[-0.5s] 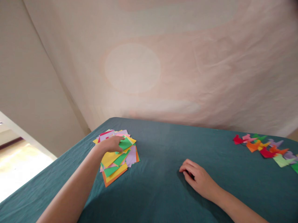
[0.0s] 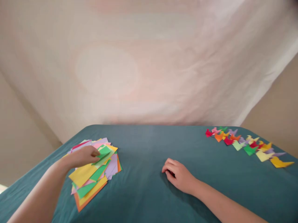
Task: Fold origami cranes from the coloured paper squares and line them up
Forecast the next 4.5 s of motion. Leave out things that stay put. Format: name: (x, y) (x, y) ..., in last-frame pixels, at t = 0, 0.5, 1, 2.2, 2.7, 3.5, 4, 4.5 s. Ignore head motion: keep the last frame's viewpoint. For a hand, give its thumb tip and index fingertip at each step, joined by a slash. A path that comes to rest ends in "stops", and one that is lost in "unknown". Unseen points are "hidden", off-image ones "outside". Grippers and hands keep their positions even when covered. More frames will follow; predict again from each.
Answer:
green paper square: (102, 152) (111, 144) (158, 159) (163, 154) (161, 161) (158, 163) stops
green paper square: hidden hidden hidden (159, 159) (160, 172) (139, 161) (106, 158) (101, 160)
left hand: (97, 158)/(91, 158) (104, 144)/(102, 146) (146, 165)/(150, 166) (147, 149)/(157, 151) (152, 157)/(159, 156) (140, 155)/(143, 150) (107, 153)/(111, 150) (104, 158)/(107, 150)
right hand: (169, 172)/(164, 174) (169, 171)/(164, 172) (167, 171)/(164, 159) (174, 158)/(168, 153) (175, 161)/(168, 154) (172, 165)/(167, 155) stops

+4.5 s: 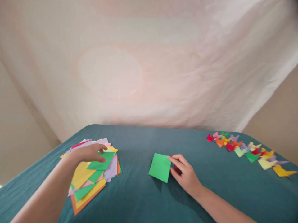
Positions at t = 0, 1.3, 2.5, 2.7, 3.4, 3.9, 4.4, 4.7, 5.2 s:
green paper square: (160, 167) (176, 172) (175, 167) (175, 167) (174, 167) (175, 167) (175, 167) stops
left hand: (105, 159)/(108, 151) (170, 174)/(172, 177) (180, 195)/(181, 171) (180, 196)/(180, 172) (179, 195)/(181, 173) (178, 196)/(180, 172) (178, 195)/(180, 173) stops
right hand: (174, 168)/(168, 158) (183, 181)/(176, 179) (179, 165)/(181, 171) (179, 164)/(181, 170) (180, 166)/(182, 169) (179, 165)/(182, 169) (181, 165)/(183, 168) (188, 174)/(183, 173) (190, 177)/(182, 174)

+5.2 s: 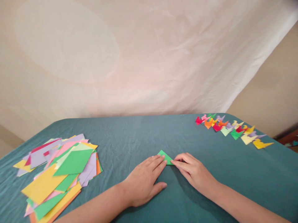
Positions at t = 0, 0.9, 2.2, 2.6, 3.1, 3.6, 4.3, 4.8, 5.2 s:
right hand: (179, 167)/(170, 164) (179, 168)/(171, 165) (180, 170)/(170, 165) (180, 170)/(170, 165) (181, 168)/(170, 164) (179, 169)/(169, 164) (176, 171)/(168, 165) (179, 171)/(172, 168) (184, 171)/(180, 168)

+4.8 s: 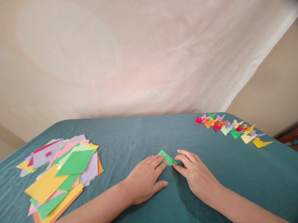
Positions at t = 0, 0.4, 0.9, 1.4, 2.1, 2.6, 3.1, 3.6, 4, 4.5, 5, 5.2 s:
left hand: (168, 185)/(170, 164) (168, 185)/(170, 164) (168, 185)/(170, 164) (169, 185)/(172, 165) (163, 179)/(162, 167) (158, 180)/(153, 168) (146, 170)/(147, 170) (167, 188)/(169, 166) (161, 184)/(159, 166) (153, 167)/(148, 167) (157, 169)/(157, 152) (157, 168)/(159, 157)
right hand: (179, 171)/(173, 167) (184, 170)/(180, 167) (185, 167)/(174, 162) (180, 171)/(170, 165) (178, 170)/(170, 167) (179, 171)/(170, 167) (178, 171)/(169, 168) (178, 173)/(168, 167) (180, 170)/(173, 168) (183, 160)/(174, 157) (169, 160)/(164, 156) (169, 162)/(165, 163)

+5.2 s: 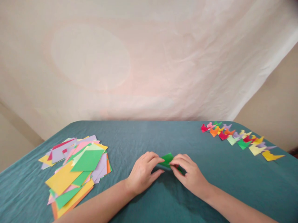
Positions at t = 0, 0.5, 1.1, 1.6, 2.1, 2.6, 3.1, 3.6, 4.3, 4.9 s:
green paper square: (166, 162) (168, 169) (167, 167) (166, 163) (166, 163) (170, 161) (169, 161) (168, 161) (166, 160) (166, 159)
left hand: (163, 171)/(165, 161) (157, 166)/(162, 168) (159, 172)/(165, 167) (160, 169)/(164, 170) (160, 165)/(159, 168) (171, 189)/(175, 163) (171, 192)/(173, 166) unknown
right hand: (175, 166)/(171, 167) (179, 165)/(168, 165) (174, 169)/(170, 168) (176, 169)/(171, 171) (175, 163)/(177, 172) (174, 160)/(175, 167) (174, 161)/(176, 166) (174, 162)/(175, 164) (172, 163)/(165, 159) (171, 164)/(164, 158)

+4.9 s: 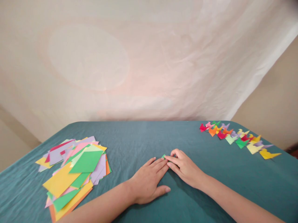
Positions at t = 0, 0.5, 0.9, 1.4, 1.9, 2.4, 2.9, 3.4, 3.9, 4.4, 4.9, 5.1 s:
right hand: (170, 164)/(163, 158) (170, 164)/(164, 158) (170, 164)/(164, 159) (171, 169)/(164, 159) (171, 169)/(164, 159) (174, 169)/(168, 164) (175, 172)/(168, 170) (174, 174)/(167, 171) (182, 172)/(182, 176) (182, 167)/(175, 168) (175, 171)/(170, 171) (175, 171)/(171, 172)

